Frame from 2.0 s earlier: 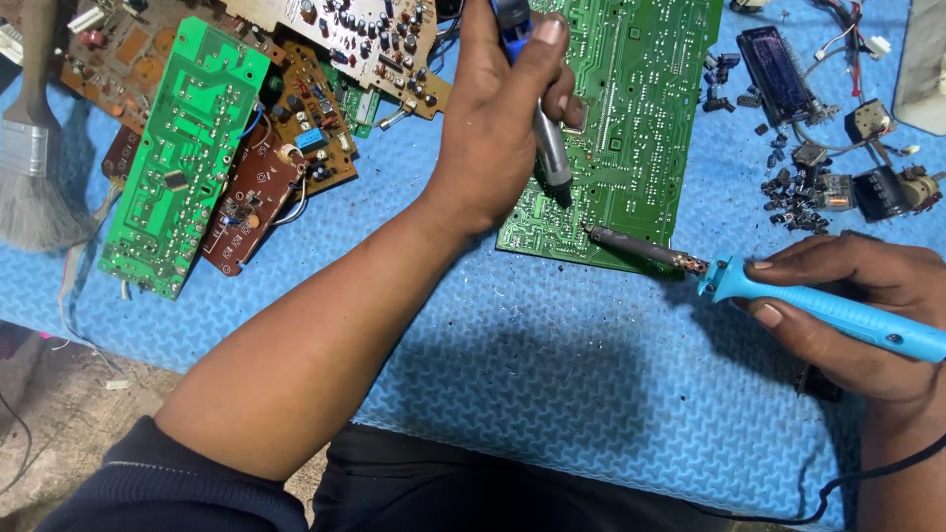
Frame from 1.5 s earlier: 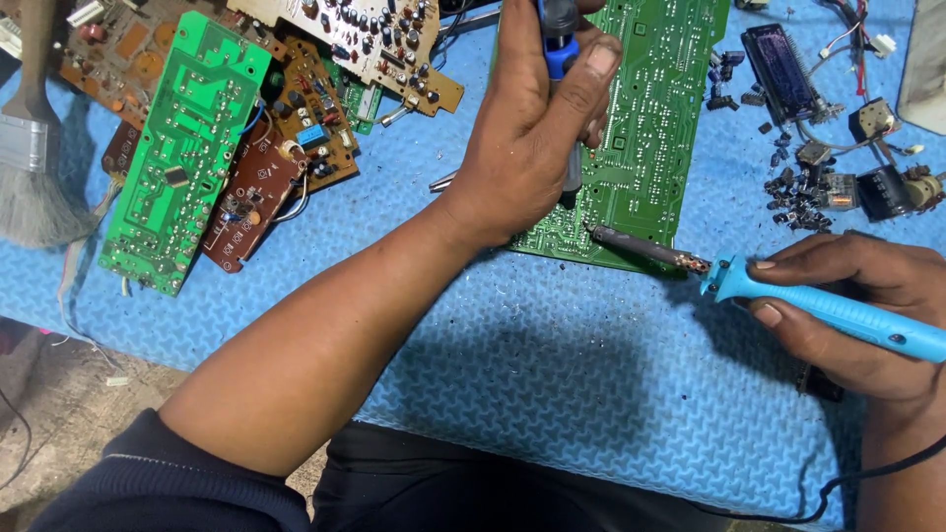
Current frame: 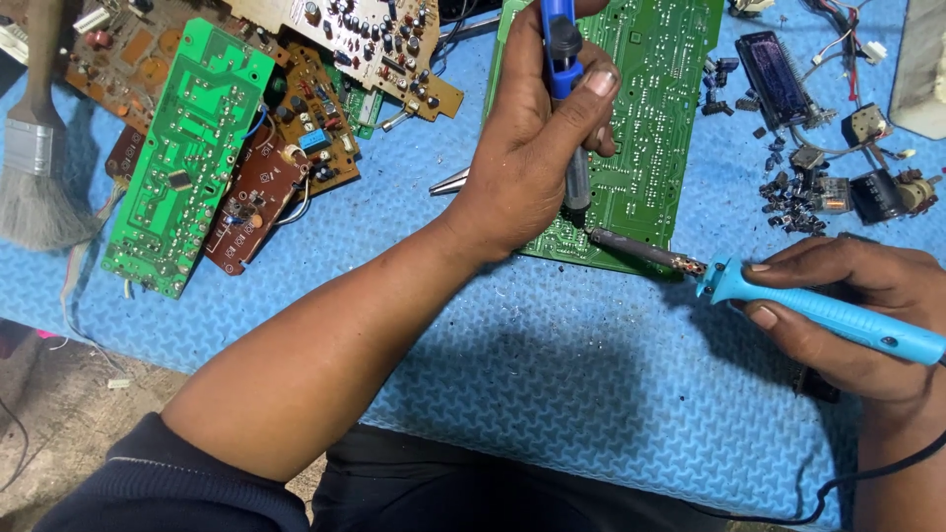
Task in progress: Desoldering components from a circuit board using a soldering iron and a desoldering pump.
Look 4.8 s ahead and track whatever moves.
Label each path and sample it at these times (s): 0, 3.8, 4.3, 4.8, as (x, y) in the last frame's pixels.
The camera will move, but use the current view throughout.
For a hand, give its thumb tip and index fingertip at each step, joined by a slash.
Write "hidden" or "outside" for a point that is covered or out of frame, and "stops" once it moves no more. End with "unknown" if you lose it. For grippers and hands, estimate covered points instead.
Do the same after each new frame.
blue soldering iron: (769, 296) outside outside outside
blue and silver desoldering pump: (569, 111) (449, 306) (333, 247) (342, 261)
large green and orange circuit board: (628, 115) (628, 115) (628, 115) (600, 94)
left hand: (603, 77)/(599, 6) (438, 314)/(463, 275) (406, 271)/(447, 240) (446, 271)/(463, 244)
right hand: (753, 309)/(761, 275) outside (695, 283)/(730, 208) (646, 258)/(641, 212)

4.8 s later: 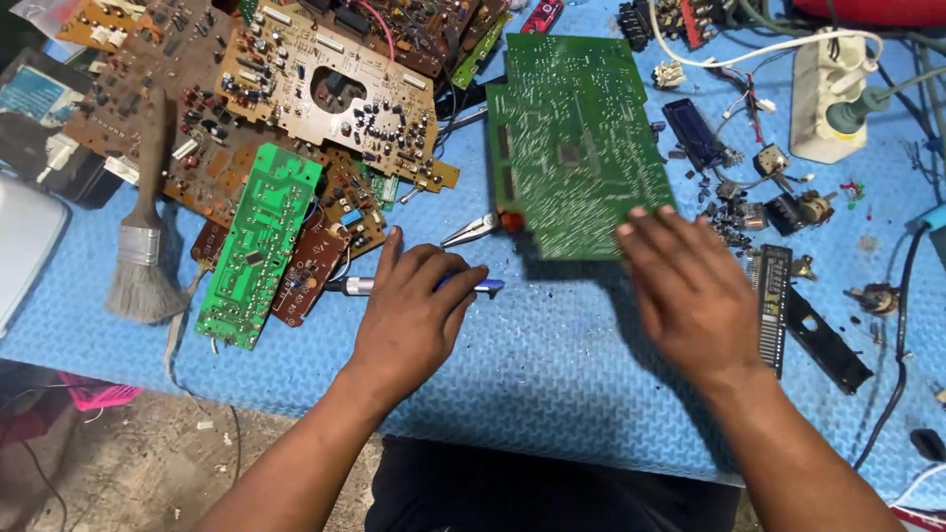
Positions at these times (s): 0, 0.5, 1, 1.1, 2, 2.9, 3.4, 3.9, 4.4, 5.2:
blue and silver desoldering pump: (411, 287) (434, 269) stops
large green and orange circuit board: (576, 148) (726, 95) (476, 150) (469, 160) (539, 187) (535, 197) (545, 163) stops
small brown-handled screwdriver: hidden (625, 216) (649, 224) (653, 225) (686, 236) (672, 246) (669, 278) (641, 302) (633, 306) (629, 308)
left hand: (472, 294)/(484, 271) (546, 287)/(534, 238) (514, 235)/(510, 220) (483, 236)/(484, 221) (506, 225)/(475, 156) (542, 352)/(576, 297) (591, 294)/(611, 260) (594, 295)/(615, 264) stops
right hand: (629, 266)/(619, 231) (911, 187)/(912, 149) (620, 275)/(610, 262) (642, 255)/(625, 242) (685, 266)/(664, 255) (616, 268)/(621, 247) (667, 288)/(647, 256) (652, 314)/(622, 281) (642, 324)/(620, 277) (644, 331)/(622, 276)

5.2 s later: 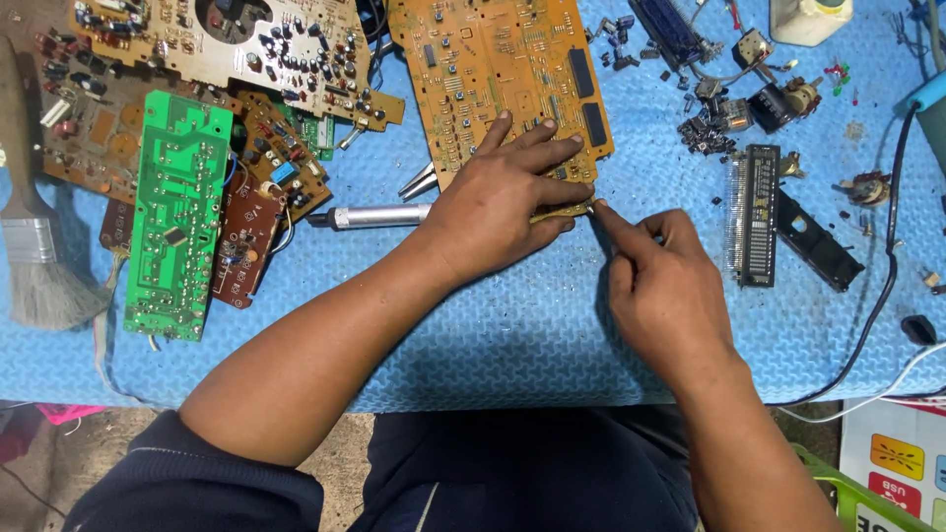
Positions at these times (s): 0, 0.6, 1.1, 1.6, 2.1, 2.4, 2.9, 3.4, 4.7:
small brown-handled screwdriver: (609, 236) (602, 237) (612, 236) (606, 237) (611, 236) (600, 239) (603, 234) (626, 242) (623, 82)
left hand: (571, 224)/(591, 194) (571, 222)/(592, 196) (572, 222)/(595, 192) (568, 222)/(594, 196) (571, 218)/(592, 196) (572, 219)/(591, 204) (572, 218)/(592, 202) (573, 218)/(595, 191) (536, 123)/(547, 85)
right hand: (627, 260)/(598, 203) (613, 257)/(596, 208) (614, 255)/(607, 215) (620, 263)/(608, 219) (631, 249)/(605, 217) (618, 271)/(598, 222) (618, 259)/(600, 221) (626, 268)/(623, 228) (574, 126)/(559, 102)

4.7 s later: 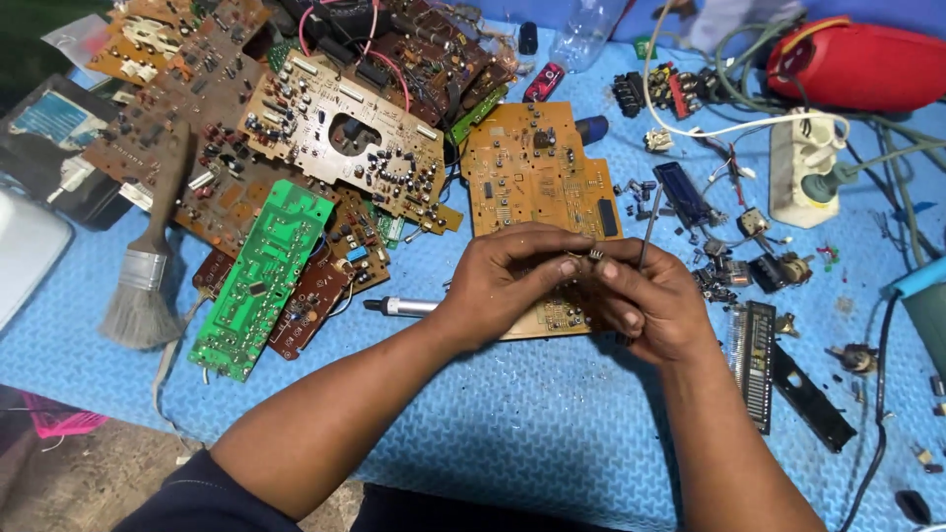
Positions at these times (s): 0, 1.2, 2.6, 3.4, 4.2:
small brown-handled screwdriver: (646, 244) (648, 256) (689, 310) (614, 336) (603, 331)
left hand: (574, 266)/(586, 241) (593, 270)/(601, 246) (579, 298)/(597, 268) (591, 336)/(590, 291) (594, 336)/(597, 285)
right hand: (602, 269)/(592, 247) (609, 276)/(599, 276) (691, 314)/(675, 290) (635, 367)/(611, 322) (611, 365)/(605, 318)

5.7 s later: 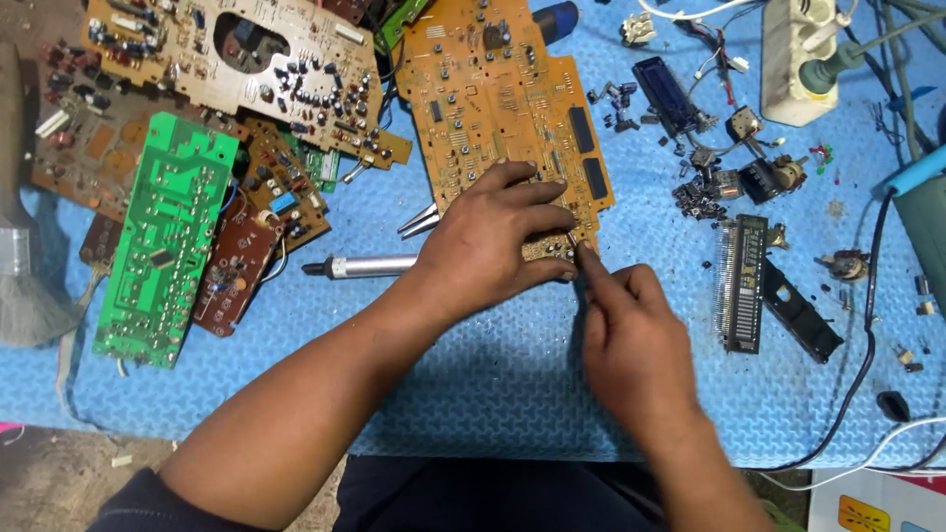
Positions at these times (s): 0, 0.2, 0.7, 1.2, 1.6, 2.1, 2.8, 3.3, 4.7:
right hand: (600, 303)/(581, 252) (589, 314)/(585, 248) (590, 317)/(587, 250) (607, 299)/(584, 242) (587, 319)/(581, 248) (587, 316)/(584, 255) (590, 314)/(588, 259) (602, 300)/(588, 249) (591, 311)/(586, 256)

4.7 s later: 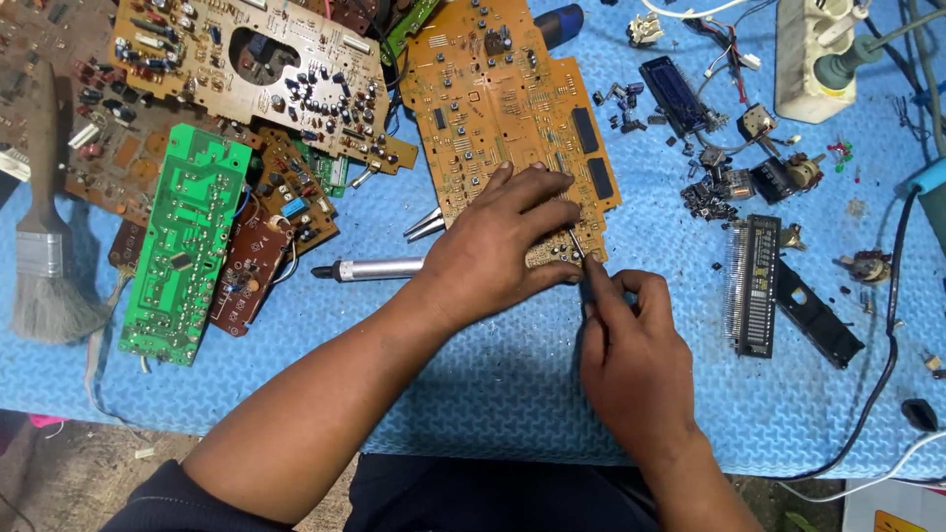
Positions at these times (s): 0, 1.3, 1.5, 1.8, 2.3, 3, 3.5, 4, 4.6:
small brown-handled screwdriver: (587, 267) (592, 268) (593, 271) (591, 267) (589, 265) (597, 264) (622, 238) (599, 228) (566, 133)
left hand: (578, 277)/(575, 216) (585, 266)/(575, 220) (584, 268)/(576, 219) (583, 268)/(574, 221) (583, 267)/(573, 222) (572, 246)/(582, 219) (521, 214)/(565, 169) (470, 155)/(508, 114) (525, 162)/(531, 129)
right hand: (595, 313)/(591, 258) (605, 313)/(594, 260) (607, 317)/(596, 259) (607, 316)/(596, 255) (607, 312)/(595, 249) (608, 300)/(598, 240) (597, 257)/(604, 225) (592, 240)/(589, 225) (551, 166)/(540, 160)

